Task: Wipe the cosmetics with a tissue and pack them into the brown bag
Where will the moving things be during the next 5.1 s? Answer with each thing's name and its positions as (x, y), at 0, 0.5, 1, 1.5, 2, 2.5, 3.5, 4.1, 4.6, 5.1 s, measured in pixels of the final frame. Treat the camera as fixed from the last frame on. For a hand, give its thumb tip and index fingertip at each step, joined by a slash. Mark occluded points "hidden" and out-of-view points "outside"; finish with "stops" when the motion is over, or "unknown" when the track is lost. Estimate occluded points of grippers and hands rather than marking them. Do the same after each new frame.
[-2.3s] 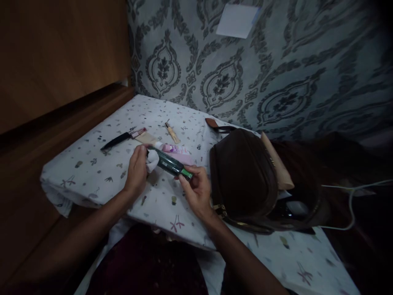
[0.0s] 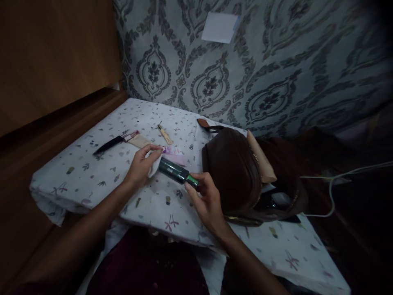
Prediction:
dark green bottle: (177, 172) (187, 188) outside (385, 173) (343, 160) (263, 148) (251, 151) (248, 157) (248, 160) (251, 156)
white tissue: (154, 165) (185, 198) hidden hidden hidden hidden hidden hidden hidden hidden
left hand: (162, 148)/(162, 150) (192, 175)/(187, 188) (254, 186)/(256, 179) (276, 174)/(263, 166) (261, 183)/(256, 172) (251, 181)/(248, 171) (250, 181)/(252, 172) (250, 182)/(251, 173) (252, 182)/(251, 172) (251, 185)/(258, 171)
right hand: (186, 184)/(188, 180) (189, 193)/(184, 187) outside outside (371, 156)/(354, 146) (262, 149)/(258, 142) (251, 158)/(243, 149) (248, 155)/(245, 152) (246, 157)/(248, 154) (303, 142)/(285, 150)

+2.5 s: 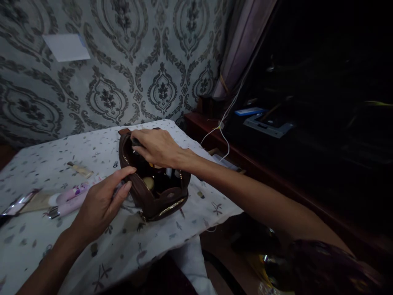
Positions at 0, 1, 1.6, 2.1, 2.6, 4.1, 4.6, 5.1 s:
dark green bottle: (136, 144) (136, 150) (141, 154) (142, 157) (142, 152) (142, 152) hidden hidden
left hand: (128, 183)/(134, 171) (128, 184)/(137, 170) (129, 184)/(138, 170) (130, 183)/(139, 170) (130, 186)/(140, 166) (18, 201)/(31, 203) (28, 212)/(40, 197) (63, 214)/(62, 211)
right hand: (134, 146)/(133, 141) (139, 155)/(132, 151) (138, 153)/(139, 150) (138, 155)/(141, 151) (151, 127)/(151, 137) unknown

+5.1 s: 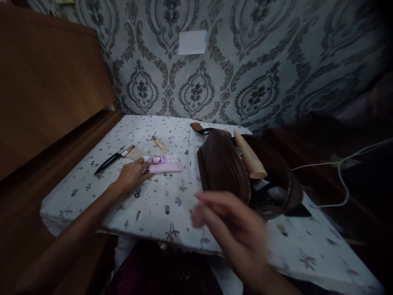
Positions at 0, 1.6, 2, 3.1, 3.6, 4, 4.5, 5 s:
white tissue: hidden (183, 189) (158, 160) (166, 169) (167, 169) (179, 196) (159, 167) (159, 169)
pink tube with silver cap: (164, 167) hidden (170, 182) (174, 185) (175, 187) (174, 187) stops
left hand: (151, 173)/(148, 170) (180, 205)/(194, 195) (158, 158)/(163, 153) (168, 172)/(172, 160) (168, 172)/(173, 163) (174, 203)/(191, 194) (160, 167)/(164, 158) (158, 169)/(163, 163)

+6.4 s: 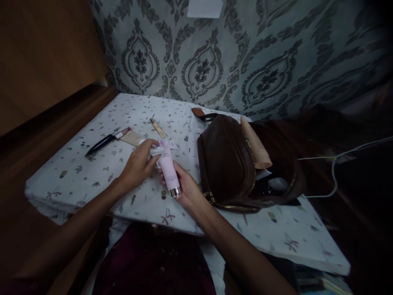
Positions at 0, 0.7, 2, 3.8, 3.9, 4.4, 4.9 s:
white tissue: (156, 152) (178, 189) (161, 149) (175, 184) (170, 170) (164, 152) (156, 151)
pink tube with silver cap: (170, 172) (171, 164) (171, 174) (177, 169) (177, 171) (173, 182) (166, 169)
left hand: (158, 155)/(161, 147) (176, 191)/(187, 186) (163, 150)/(167, 145) (174, 185)/(181, 180) (171, 173)/(177, 167) (164, 154)/(168, 148) (158, 153)/(165, 146)
right hand: (170, 160)/(165, 160) (173, 160)/(172, 158) (171, 158)/(164, 166) (178, 153)/(167, 161) (176, 154)/(168, 161) (165, 167)/(165, 171) (158, 173)/(157, 159)

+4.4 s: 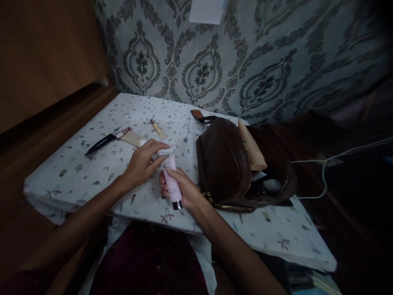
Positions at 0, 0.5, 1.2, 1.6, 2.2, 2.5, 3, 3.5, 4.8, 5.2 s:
white tissue: (165, 152) (157, 151) (151, 156) (146, 154) (157, 179) (156, 182) (147, 184) (170, 178) hidden hidden
pink tube with silver cap: (173, 182) (166, 169) (169, 180) (168, 175) (178, 152) (176, 155) (182, 172) (216, 226) (268, 119) (244, 132)
left hand: (164, 155)/(168, 149) (159, 153)/(165, 147) (160, 147)/(154, 148) (155, 144)/(151, 146) (160, 175)/(160, 167) (155, 165)/(159, 168) (158, 161)/(158, 167) (179, 158)/(177, 165) (256, 185)/(262, 174) (254, 184)/(263, 174)
right hand: (165, 167)/(164, 171) (158, 173)/(157, 160) (167, 160)/(162, 162) (169, 153)/(160, 155) (188, 135)/(182, 141) (184, 142)/(177, 146) (184, 175)/(177, 157) (196, 227)/(202, 215) (256, 117)/(253, 121) (244, 127)/(234, 124)

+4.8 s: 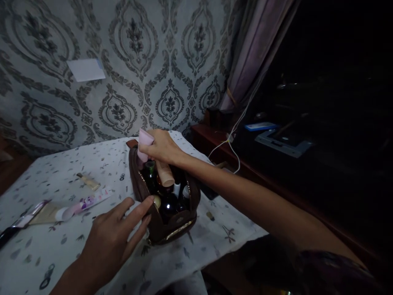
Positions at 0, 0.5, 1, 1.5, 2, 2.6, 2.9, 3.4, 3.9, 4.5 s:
pink tube with silver cap: (144, 146) (146, 157) stops
large peach tube: (164, 171) (164, 171) (164, 171) (164, 171) (159, 162) (160, 158) (161, 154) (163, 156) (169, 161) (169, 161)
left hand: (145, 217)/(153, 199) (145, 216)/(154, 197) (146, 216)/(154, 198) (145, 218)/(153, 197) (144, 220)/(152, 198) (144, 221)/(153, 198) (144, 222)/(153, 199) (143, 222)/(152, 198) (142, 224)/(152, 200) (66, 235)/(78, 219)
right hand: (141, 146)/(143, 148) (148, 152)/(141, 152) (146, 153)/(143, 155) (156, 134)/(153, 137) (159, 182)/(160, 168) (160, 173)/(158, 161) (166, 168)/(159, 156) (166, 168)/(166, 169) (168, 212)/(165, 212) (125, 286)/outside

